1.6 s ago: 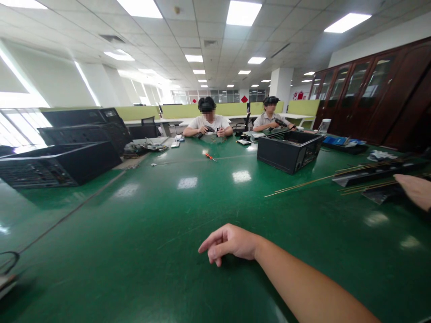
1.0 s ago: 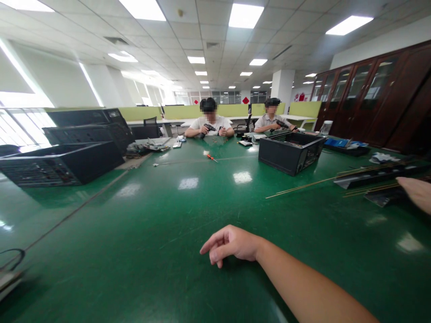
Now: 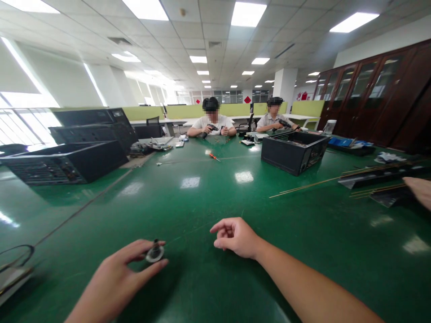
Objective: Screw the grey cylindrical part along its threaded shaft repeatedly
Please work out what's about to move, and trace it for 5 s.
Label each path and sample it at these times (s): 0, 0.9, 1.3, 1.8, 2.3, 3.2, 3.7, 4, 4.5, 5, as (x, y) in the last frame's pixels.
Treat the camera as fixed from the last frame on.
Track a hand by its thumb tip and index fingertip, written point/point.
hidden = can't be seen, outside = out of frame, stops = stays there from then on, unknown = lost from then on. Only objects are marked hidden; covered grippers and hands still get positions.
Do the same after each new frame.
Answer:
grey cylindrical part with threaded shaft: (156, 252) (215, 235) stops
left hand: (177, 256)/(176, 245) (215, 241)/(219, 230) (216, 242)/(217, 229) (214, 241)/(215, 229) (214, 241)/(214, 229) (213, 241)/(213, 228) stops
right hand: (213, 246)/(211, 234) (223, 242)/(217, 232) (221, 239)/(218, 235) stops

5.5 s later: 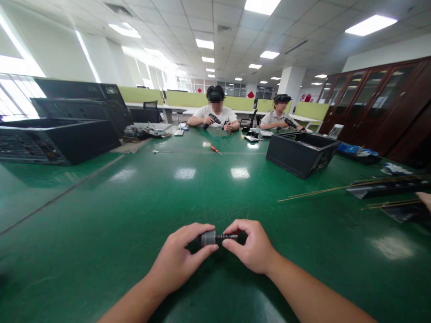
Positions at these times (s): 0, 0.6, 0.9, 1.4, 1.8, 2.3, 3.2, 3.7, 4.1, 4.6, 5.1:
right hand: (224, 242)/(224, 241) (226, 240)/(225, 239) (227, 239)/(226, 238) (228, 239)/(227, 237) (228, 238)/(228, 237) (229, 237)/(229, 236) (230, 236)/(230, 235) (232, 235)/(231, 235) stops

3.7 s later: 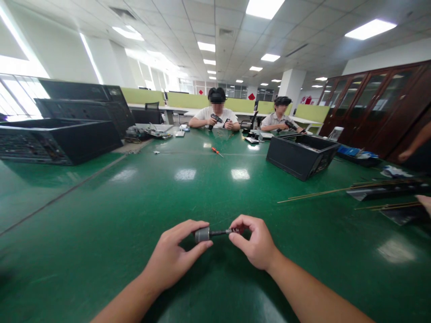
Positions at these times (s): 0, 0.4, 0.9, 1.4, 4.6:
right hand: (232, 235)/(231, 236) (232, 234)/(231, 235) (232, 234)/(231, 234) (232, 234)/(231, 234) (215, 292)/(202, 282)

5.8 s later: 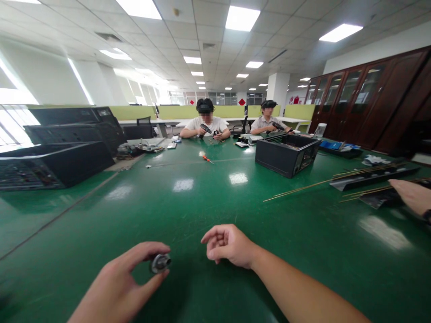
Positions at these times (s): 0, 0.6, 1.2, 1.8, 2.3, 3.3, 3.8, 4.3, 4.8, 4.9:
right hand: (206, 260)/(202, 246) (216, 249)/(209, 234) (210, 255)/(206, 246) (208, 256)/(206, 251) (208, 254)/(206, 251) stops

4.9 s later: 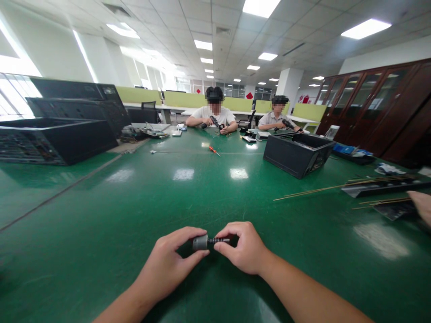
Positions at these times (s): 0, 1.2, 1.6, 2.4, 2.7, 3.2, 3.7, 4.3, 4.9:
right hand: (215, 246)/(215, 244) (216, 246)/(215, 243) (216, 245)/(215, 243) (217, 244)/(216, 243) (218, 243)/(216, 243) (218, 243)/(216, 242) (219, 242)/(218, 242) stops

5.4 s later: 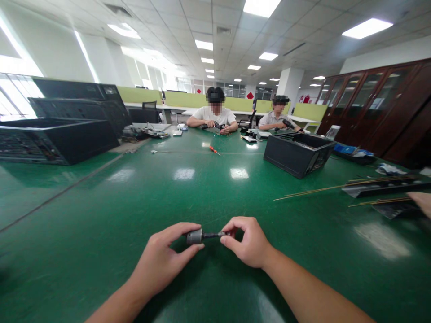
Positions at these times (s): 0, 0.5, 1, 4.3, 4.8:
right hand: (222, 239)/(222, 239) (223, 238)/(224, 239) (223, 237)/(223, 238) (212, 303)/(196, 282) (212, 306)/(195, 283)

